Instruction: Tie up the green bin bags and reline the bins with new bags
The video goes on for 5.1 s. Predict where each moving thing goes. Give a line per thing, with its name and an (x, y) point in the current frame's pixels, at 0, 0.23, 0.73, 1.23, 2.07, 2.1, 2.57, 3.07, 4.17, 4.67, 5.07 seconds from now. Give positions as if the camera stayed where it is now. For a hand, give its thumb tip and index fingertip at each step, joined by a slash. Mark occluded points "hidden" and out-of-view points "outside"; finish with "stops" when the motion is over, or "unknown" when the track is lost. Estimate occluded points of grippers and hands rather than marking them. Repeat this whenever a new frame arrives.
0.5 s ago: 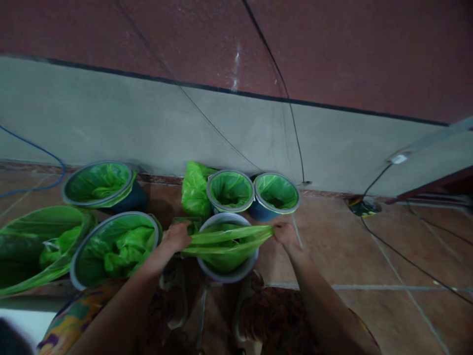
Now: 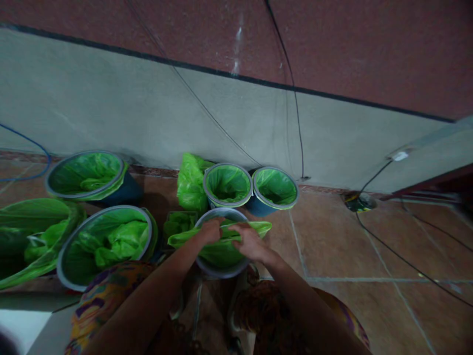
left hand: (220, 231)/(224, 221) (221, 233)/(224, 229) (224, 224)/(227, 227) (235, 195)/(237, 193) (236, 217)/(236, 224) (236, 218)/(237, 225) (240, 229)/(241, 237) (232, 224)/(235, 229) (225, 214)/(224, 218) (236, 235)/(234, 240) (231, 218)/(230, 227)
right hand: (234, 241)/(228, 229) (228, 249)/(224, 238) (229, 235)/(228, 239) (266, 191)/(255, 196) (259, 189)/(255, 186) (257, 191)/(254, 184) (244, 199)/(244, 200) (233, 227)/(235, 233) (248, 223)/(247, 229) (229, 218)/(235, 232) (230, 232)/(237, 241)

